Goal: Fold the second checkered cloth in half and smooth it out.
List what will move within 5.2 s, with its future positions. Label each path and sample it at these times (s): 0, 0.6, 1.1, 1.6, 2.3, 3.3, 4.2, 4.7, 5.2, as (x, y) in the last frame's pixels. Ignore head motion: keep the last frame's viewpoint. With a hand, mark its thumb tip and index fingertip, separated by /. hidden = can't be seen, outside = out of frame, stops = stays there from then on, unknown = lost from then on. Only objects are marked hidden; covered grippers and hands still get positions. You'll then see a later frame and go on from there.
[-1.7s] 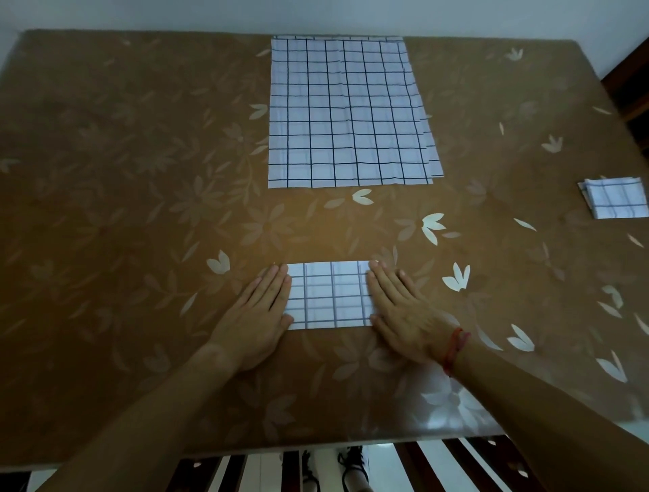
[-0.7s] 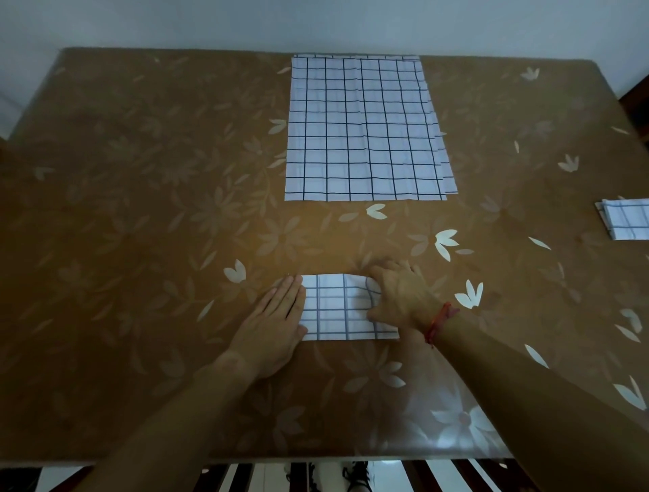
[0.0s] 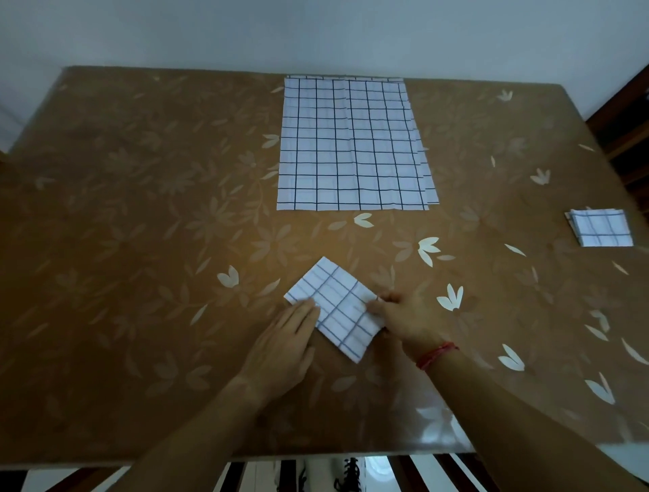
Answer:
small folded white checkered cloth: (337, 308) (342, 327) (340, 336) (339, 320) (339, 313) (337, 314) (338, 314) (339, 319) (390, 338)
left hand: (312, 343)/(317, 303) (317, 372)/(317, 339) (323, 371)/(317, 350) (309, 334)/(310, 328) (306, 324)/(308, 301) (304, 329)/(307, 300) (310, 321)/(321, 287) (317, 306)/(322, 301) (357, 311)/(343, 290)
right hand: (368, 304)/(369, 307) (377, 345)/(372, 349) (365, 371)/(361, 351) (358, 327)/(364, 324) (358, 319)/(362, 286) (364, 323)/(364, 292) (352, 324)/(342, 269) (345, 300)/(350, 301) (419, 309)/(402, 313)

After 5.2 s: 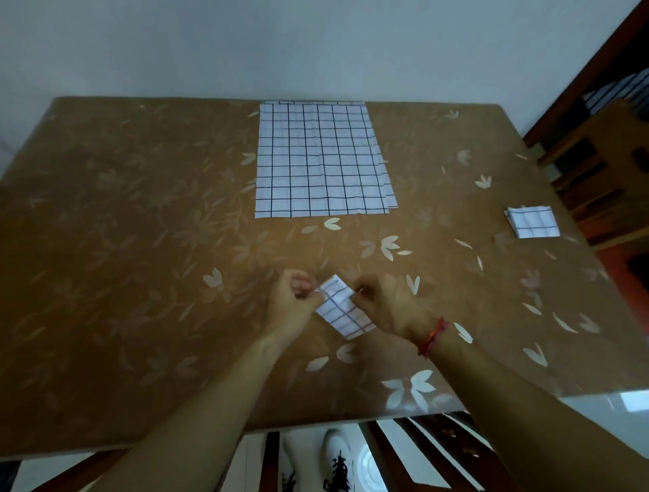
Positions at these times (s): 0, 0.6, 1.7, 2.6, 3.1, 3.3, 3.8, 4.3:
small folded white checkered cloth: (344, 306) (406, 347) (409, 336) (417, 327) (417, 327) (417, 327) (417, 327) (394, 340)
left hand: (323, 294)/(311, 277) (366, 335)/(362, 331) (360, 341)/(357, 333) (363, 355)/(361, 319) (365, 352)/(358, 318) (369, 360)/(364, 313) (352, 321)/(361, 324) (356, 326)/(364, 325)
right hand: (375, 291)/(363, 296) (415, 329)/(411, 332) (400, 333)/(400, 328) (368, 340)/(363, 317) (383, 359)/(385, 312) (387, 367)/(386, 310) (409, 315)/(400, 310) (402, 315)/(388, 311)

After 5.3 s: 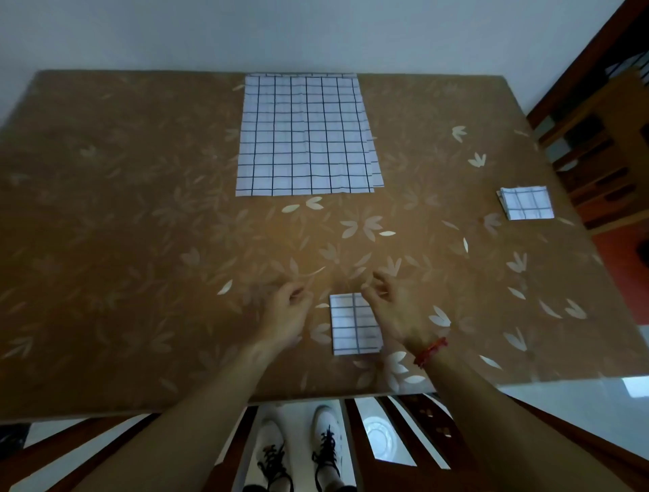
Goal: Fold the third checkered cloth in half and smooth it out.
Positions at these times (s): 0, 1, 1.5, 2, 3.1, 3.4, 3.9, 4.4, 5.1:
white cloth with black grid: (305, 134) (305, 134) (305, 134) (300, 138) (209, 231) (187, 275) (178, 281) (186, 249) (195, 252)
left hand: (309, 288)/(311, 280) (240, 228)/(232, 198) (266, 198)/(256, 185) (268, 203)/(258, 187) (114, 285)/(115, 290) (84, 334)/(91, 335) (53, 306)/(18, 330) (79, 229)/(81, 232) (150, 274)/(153, 261)
right hand: (364, 282)/(370, 270) (298, 214)/(306, 187) (313, 202)/(322, 182) (317, 206)/(330, 191) (299, 264)/(303, 259) (281, 289)/(286, 290) (268, 287)/(272, 283) (252, 217)/(255, 218) (250, 230)/(260, 212)

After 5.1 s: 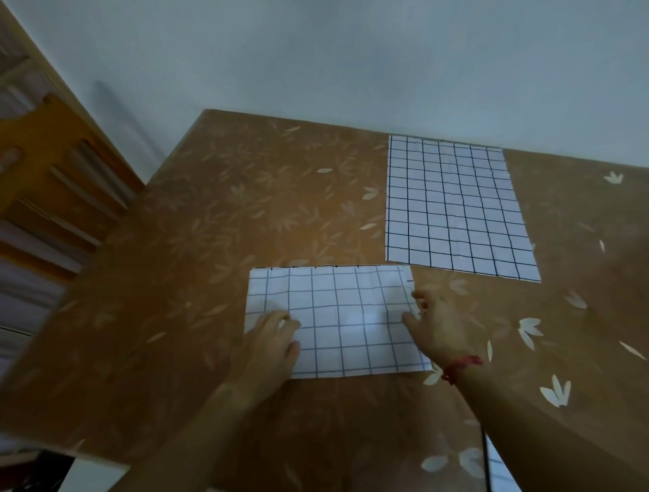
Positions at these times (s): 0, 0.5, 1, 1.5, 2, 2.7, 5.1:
left hand: (296, 340)/(299, 324) (318, 398)/(317, 374) (306, 401)/(302, 372) (267, 406)/(247, 375) (320, 367)/(308, 329) (357, 355)/(339, 305) unknown
right hand: (404, 312)/(413, 292) (367, 389)/(376, 355) (335, 414)/(350, 377) (388, 403)/(414, 364) (393, 395)/(417, 360) (418, 333)/(426, 331) unknown

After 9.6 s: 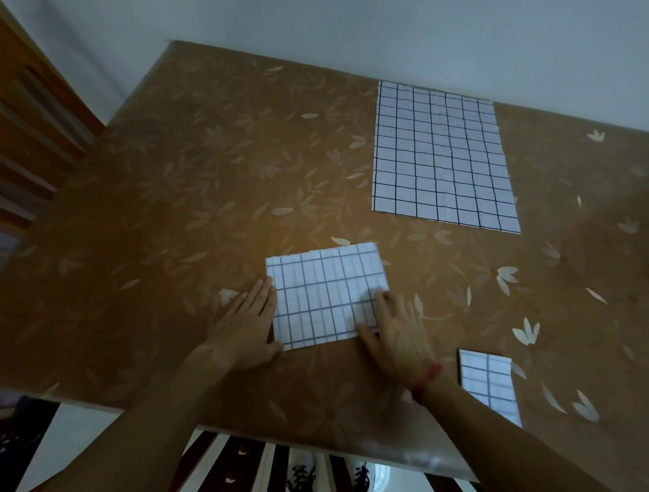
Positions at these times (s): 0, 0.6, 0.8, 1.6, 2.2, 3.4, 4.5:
white cloth with black grid: (329, 295) (328, 294) (329, 293) (357, 289) (356, 317) (341, 322) (340, 315)
left hand: (286, 338)/(275, 278) (287, 337)/(274, 277) (287, 337)/(275, 278) (330, 340)/(324, 288) (311, 356)/(321, 313) (294, 342)/(293, 327) (296, 326)/(292, 293)
right hand: (358, 322)/(373, 293) (349, 300)/(369, 280) (352, 294)/(364, 276) (382, 315)/(386, 313) (379, 376)/(380, 348) (382, 335)/(382, 323) (303, 325)/(307, 289)

